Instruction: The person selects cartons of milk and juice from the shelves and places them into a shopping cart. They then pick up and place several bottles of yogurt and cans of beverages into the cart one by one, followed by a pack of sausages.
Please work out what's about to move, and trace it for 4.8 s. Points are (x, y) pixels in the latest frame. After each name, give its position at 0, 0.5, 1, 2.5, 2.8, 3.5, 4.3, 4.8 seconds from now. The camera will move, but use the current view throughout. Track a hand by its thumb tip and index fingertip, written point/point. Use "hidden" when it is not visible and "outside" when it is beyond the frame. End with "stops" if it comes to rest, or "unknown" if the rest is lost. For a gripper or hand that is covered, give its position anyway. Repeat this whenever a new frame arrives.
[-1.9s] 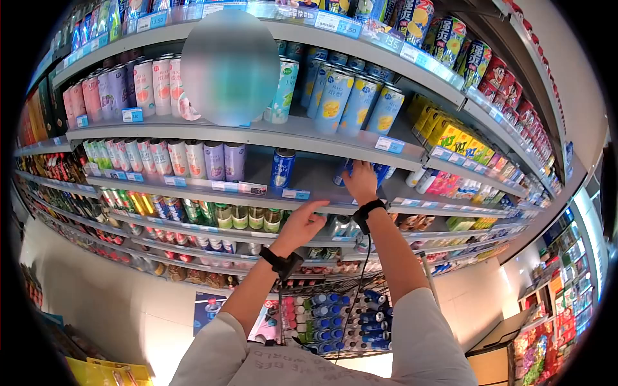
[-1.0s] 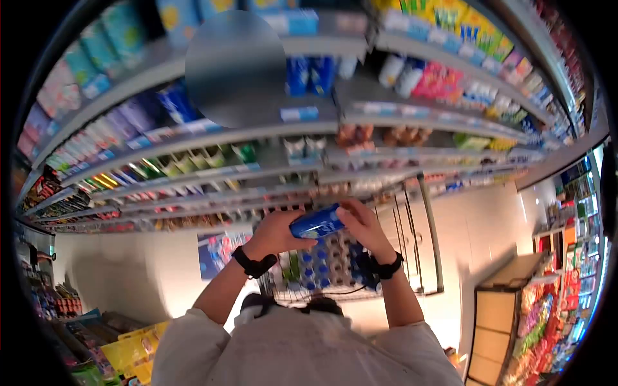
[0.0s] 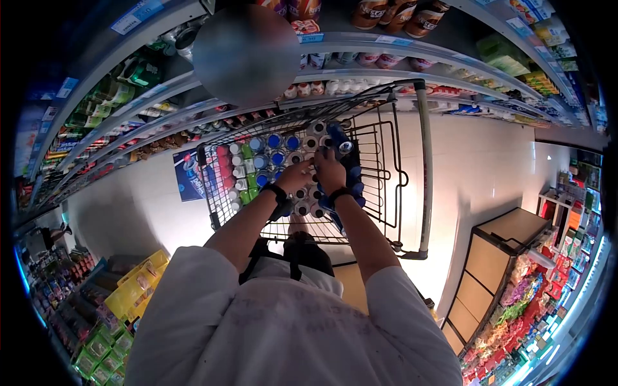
dark blue drink can: (325, 155) (333, 160) hidden hidden hidden hidden (302, 175) (302, 175)
lavender drink can: hidden hidden hidden hidden hidden hidden (238, 228) (293, 155)
left hand: (309, 173)/(312, 157) (211, 187)/(216, 181) (175, 173)/(181, 169) (80, 190)/(81, 182) (50, 189)/(52, 181) (46, 206)/(30, 193) (219, 237)/(224, 217) (253, 202)/(259, 182)
right hand: (319, 165)/(318, 152) (335, 170)/(338, 151) (269, 232)/(274, 220) (140, 195)/(135, 185) unknown

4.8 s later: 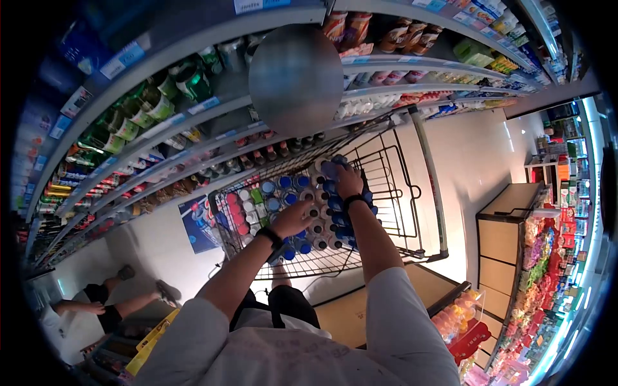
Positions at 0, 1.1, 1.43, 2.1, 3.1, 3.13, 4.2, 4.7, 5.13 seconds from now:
lavender drink can: (331, 171) (320, 187) (320, 187) (320, 187) (320, 187) (320, 187) (320, 187) (322, 185) (326, 176)
lavender drink can: (39, 118) (39, 118) (39, 118) hidden (351, 253) (350, 254) (341, 251) (347, 250) (347, 250)
left hand: (311, 218)/(312, 197) (162, 207)/(165, 197) (88, 180)/(86, 167) (58, 161)/(43, 145) (308, 276)/(311, 262) (304, 276)/(306, 262) (243, 254)/(244, 253) (204, 247)/(207, 247) (205, 242)/(208, 242)
right hand: (338, 180)/(337, 166) (294, 214)/(295, 199) (156, 214)/(148, 205) unknown

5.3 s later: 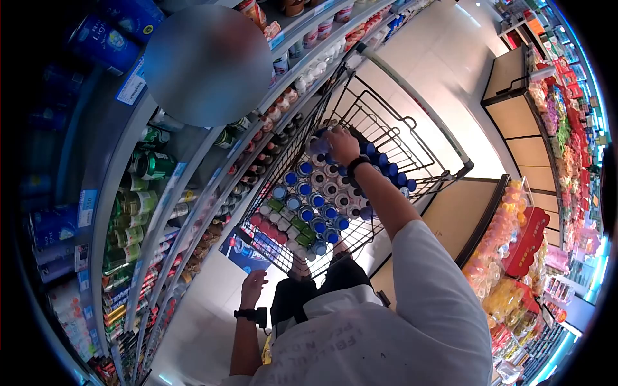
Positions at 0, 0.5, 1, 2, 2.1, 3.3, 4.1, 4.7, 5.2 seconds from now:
lavender drink can: (321, 145) (328, 141) stops
white peach drink can: (65, 307) (65, 307) (65, 307) (65, 307) (65, 307) (65, 307) (72, 324) (289, 292) (361, 207)
left hand: (261, 271)/(264, 269) (312, 191)/(308, 177) (343, 169)/(336, 153) unknown
right hand: (330, 145)/(325, 133) (344, 140)/(333, 136) (354, 145)/(351, 138) unknown

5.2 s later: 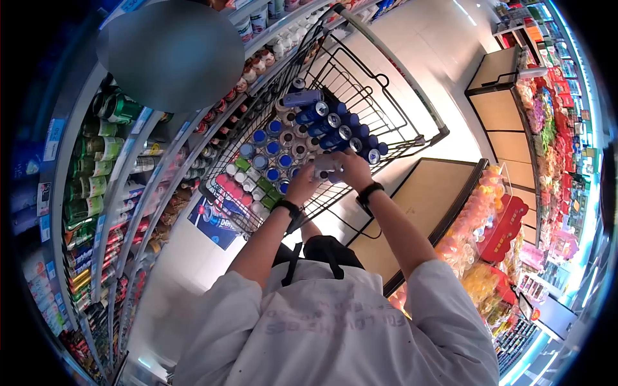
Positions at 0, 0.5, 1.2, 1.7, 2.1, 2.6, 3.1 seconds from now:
pink and pale blue drink can: (38, 279) (38, 279) (38, 279) (38, 279) (37, 281) (89, 294) (292, 181)
left hand: (317, 176)/(316, 158) (302, 189)/(301, 175) (84, 284)/(79, 275) (50, 293)/(40, 284) (54, 298)/(44, 297) (94, 303)/(71, 291) (284, 197)/(281, 170)
right hand: (336, 171)/(332, 156) (336, 163)/(333, 155) (163, 236)/(154, 228) unknown

